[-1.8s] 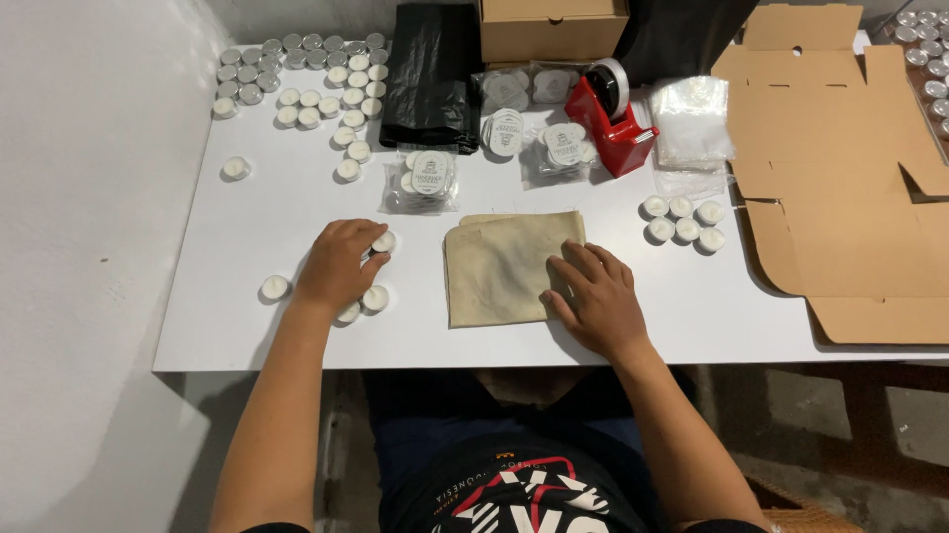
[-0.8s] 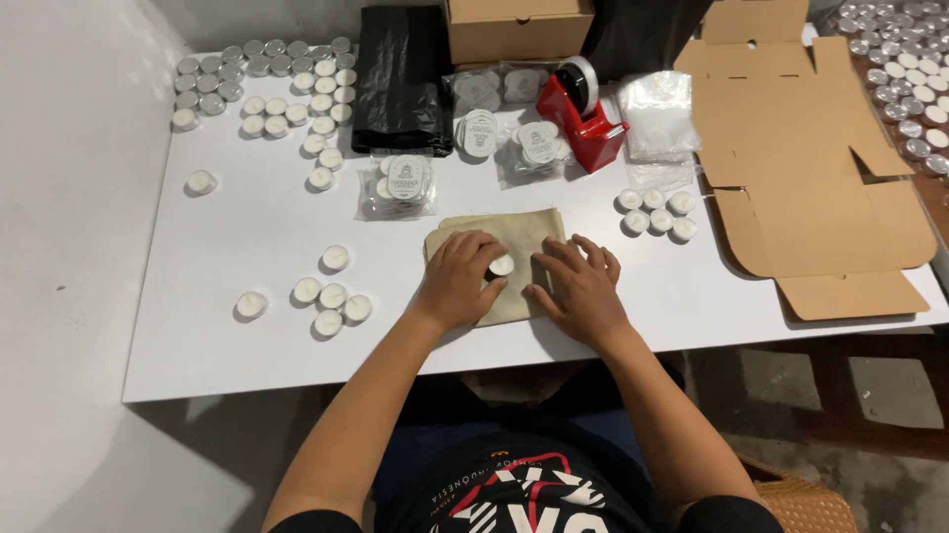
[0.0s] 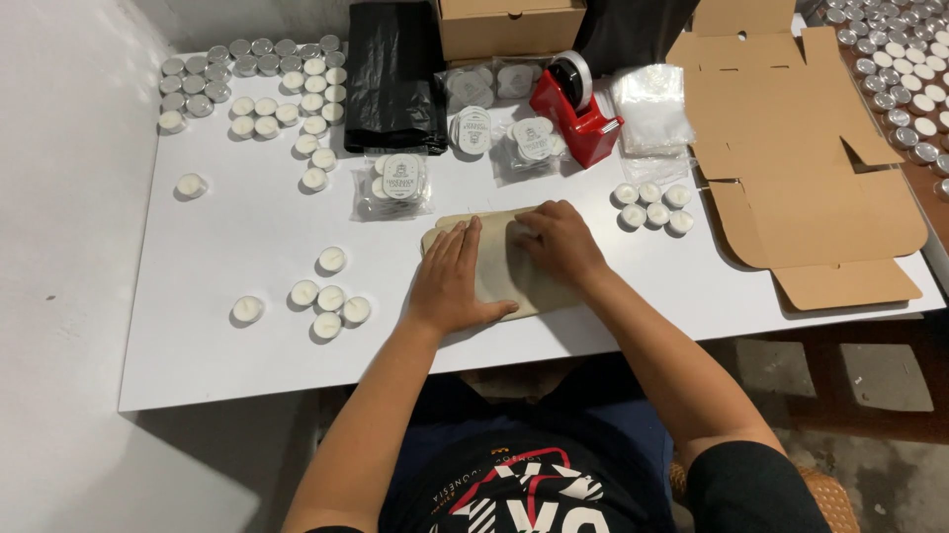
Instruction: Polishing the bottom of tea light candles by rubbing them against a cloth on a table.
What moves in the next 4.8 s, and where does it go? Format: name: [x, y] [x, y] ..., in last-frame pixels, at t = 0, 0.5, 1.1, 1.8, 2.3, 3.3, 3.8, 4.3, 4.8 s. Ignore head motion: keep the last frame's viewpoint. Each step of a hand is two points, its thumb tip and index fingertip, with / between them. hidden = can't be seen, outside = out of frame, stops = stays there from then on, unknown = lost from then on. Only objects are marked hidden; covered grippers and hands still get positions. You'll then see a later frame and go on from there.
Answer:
white tea light candle in metal cup: [525, 232] hidden hidden hidden [513, 241] [517, 256] [519, 263] [548, 283] [555, 270]
left hand: [513, 309]/[476, 221] [497, 311]/[475, 218] [492, 297]/[466, 217] [499, 313]/[467, 215] [517, 317]/[468, 217] [523, 307]/[471, 225] [519, 296]/[461, 227] [520, 297]/[463, 227] [509, 284]/[464, 226]
right hand: [525, 238]/[519, 220] [494, 278]/[482, 260] [480, 294]/[469, 281] [494, 283]/[481, 266] [509, 251]/[505, 235] [522, 244]/[519, 227] [515, 272]/[511, 253] [546, 292]/[543, 276] [533, 318]/[531, 302]

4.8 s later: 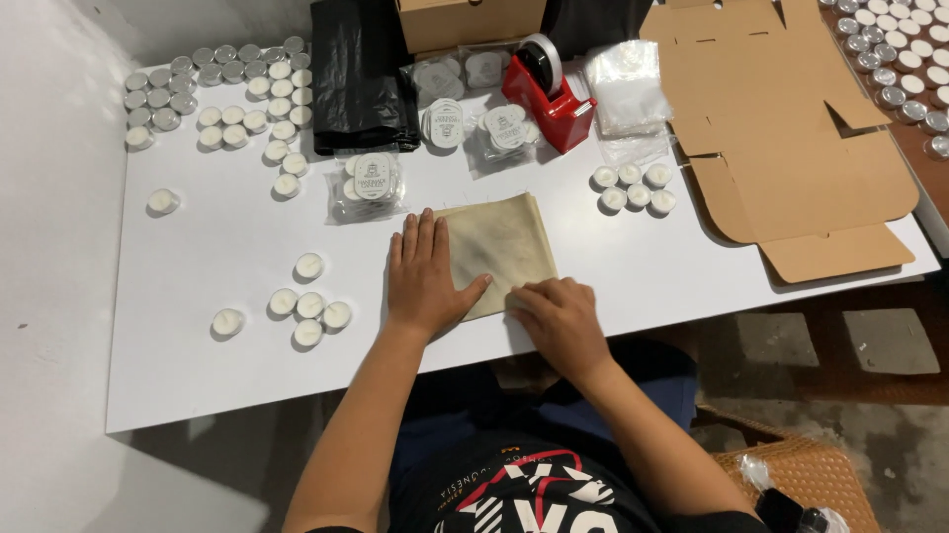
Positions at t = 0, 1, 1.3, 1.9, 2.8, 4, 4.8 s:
white tea light candle in metal cup: [538, 260] [550, 233] [559, 272] [521, 299] [538, 290] [485, 263] [432, 226]
left hand: [490, 279]/[442, 223] [511, 307]/[445, 223] [498, 283]/[444, 224] [468, 256]/[443, 224] [459, 283]/[418, 244] [473, 317]/[467, 292] [467, 320]/[462, 297]
right hand: [518, 310]/[515, 295] [544, 238]/[539, 222] [550, 282]/[547, 261] [517, 305]/[516, 288] [534, 297]/[537, 281] [479, 273]/[471, 255] [427, 235]/[423, 217]

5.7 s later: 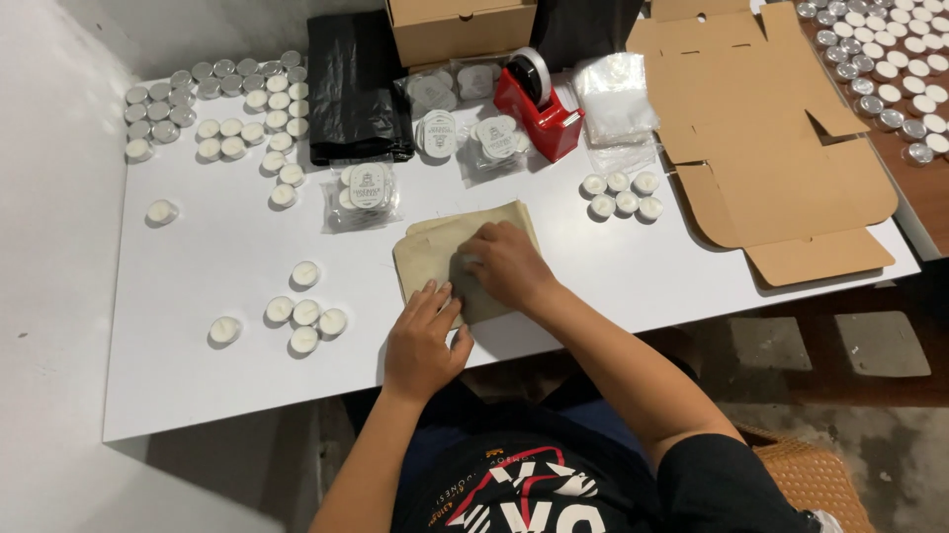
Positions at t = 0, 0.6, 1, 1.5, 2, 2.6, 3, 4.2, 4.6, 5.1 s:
white tea light candle in metal cup: [470, 258] [502, 265] [481, 298] [507, 256] [472, 270] [472, 239] [454, 253] [478, 327] [534, 295] [532, 291]
left hand: [461, 325]/[458, 300] [463, 325]/[460, 296] [464, 326]/[461, 296] [463, 326]/[460, 297] [457, 325]/[449, 316] [455, 327]/[448, 322] stops
right hand: [468, 268]/[463, 252] [497, 274]/[494, 258] [479, 306]/[474, 291] [500, 265]/[498, 249] [464, 282]/[461, 262] [468, 250]/[466, 232] [446, 262]/[443, 244] [479, 330]/[474, 315] [531, 301]/[528, 289] [531, 298]/[531, 286]

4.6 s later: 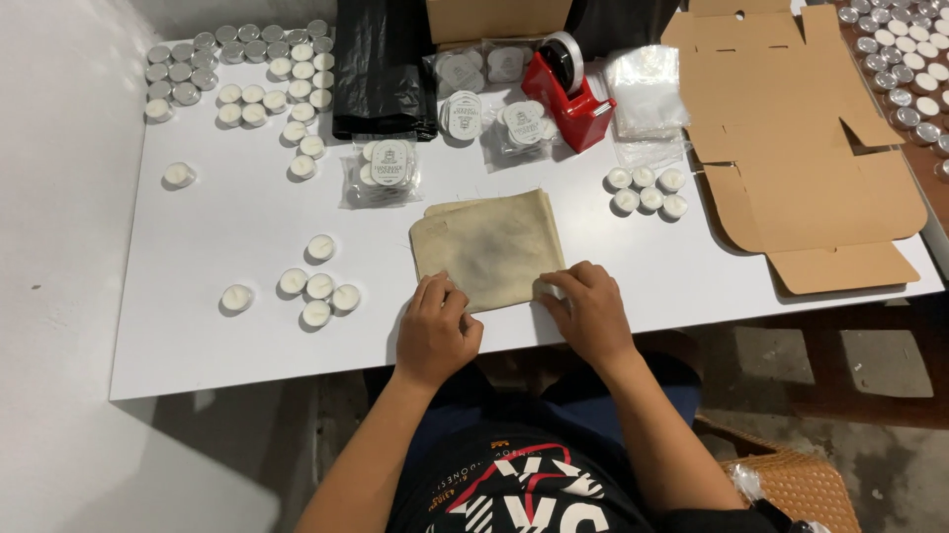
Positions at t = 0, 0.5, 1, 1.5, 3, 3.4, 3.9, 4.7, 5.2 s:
white tea light candle in metal cup: [550, 289] [549, 284] [541, 286] [557, 279] [550, 262] [579, 285] [521, 274] [493, 303] [530, 270]
left hand: [460, 316]/[462, 310] [458, 316]/[462, 311] [461, 317]/[476, 291] [545, 277]/[529, 224] [537, 286]/[512, 215] [506, 307]/[482, 245] [476, 315]/[464, 273] stops
right hand: [546, 295]/[544, 282] [547, 291]/[548, 279] [539, 292]/[536, 278] [552, 286]/[552, 270] [543, 270]/[543, 254] [590, 279]/[573, 265] [516, 291]/[512, 261] [489, 311]/[488, 292] [546, 258]/[521, 248]

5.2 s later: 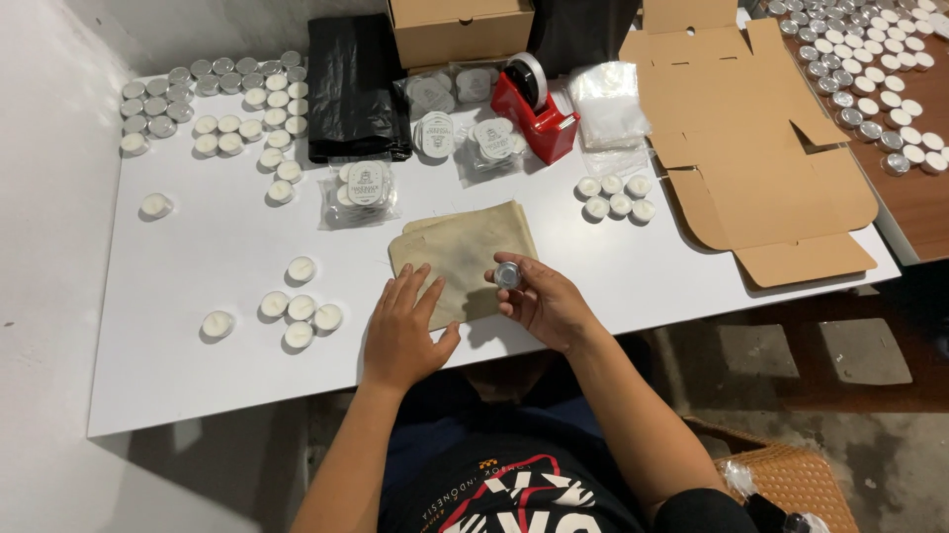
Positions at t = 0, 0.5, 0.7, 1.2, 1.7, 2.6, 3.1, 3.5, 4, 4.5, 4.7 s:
white tea light candle in metal cup: [507, 275] [483, 266] [499, 261] [495, 272] [472, 307] [466, 303] [472, 309] [653, 238] [656, 228] [654, 224] [649, 224]
left hand: [454, 325]/[442, 281] [457, 324]/[444, 280] [455, 324]/[444, 280] [455, 322]/[443, 280] [455, 324]/[444, 279] [431, 309]/[439, 274] stops
right hand: [522, 262]/[497, 255] [484, 275]/[469, 257] [502, 272]/[493, 250] [491, 285]/[490, 261] [470, 324]/[464, 299] [459, 318]/[457, 295] [465, 323]/[463, 301] [644, 246]/[656, 232] [647, 236]/[660, 224] [643, 238]/[661, 216] [580, 260]/[597, 229]

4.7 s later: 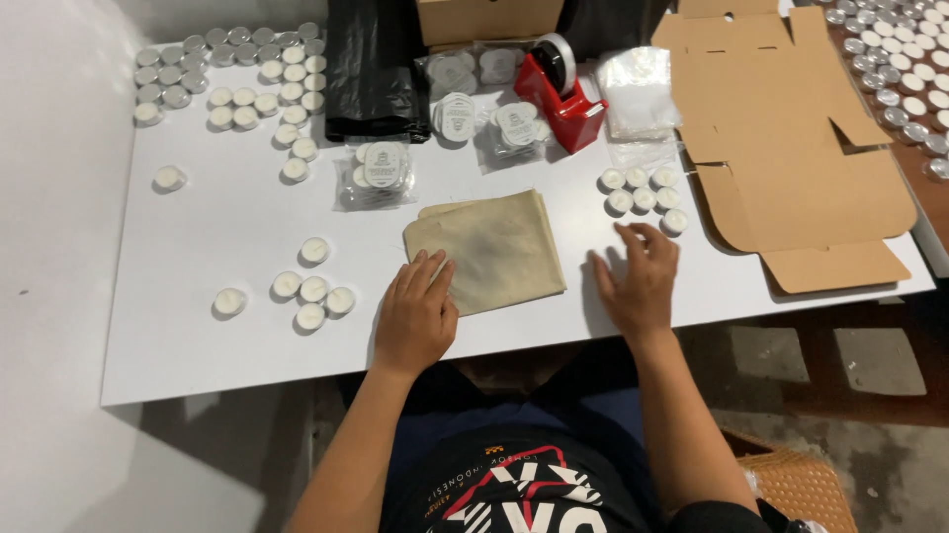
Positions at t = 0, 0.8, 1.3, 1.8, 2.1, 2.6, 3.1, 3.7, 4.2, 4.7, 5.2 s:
white tea light candle in metal cup: [340, 299] [341, 302] [471, 283] [476, 276] [477, 285] [518, 255] [463, 315] [491, 262] [501, 229] [470, 264] [509, 207]
left hand: [446, 299]/[451, 265] [338, 320]/[341, 283] [478, 301]/[469, 261] [473, 311]/[455, 258] [469, 316]/[453, 259] [461, 313]/[453, 259] [438, 289]/[453, 256] [449, 289]/[456, 255] stops
right hand: [596, 256]/[616, 225] [484, 302]/[493, 255] [487, 303]/[496, 255] [478, 287]/[471, 266] [475, 300]/[471, 277] [516, 264]/[516, 244] [460, 326]/[461, 305] [485, 273]/[486, 250] [500, 236]/[501, 216] [469, 276]/[465, 253] [506, 218]/[509, 199]

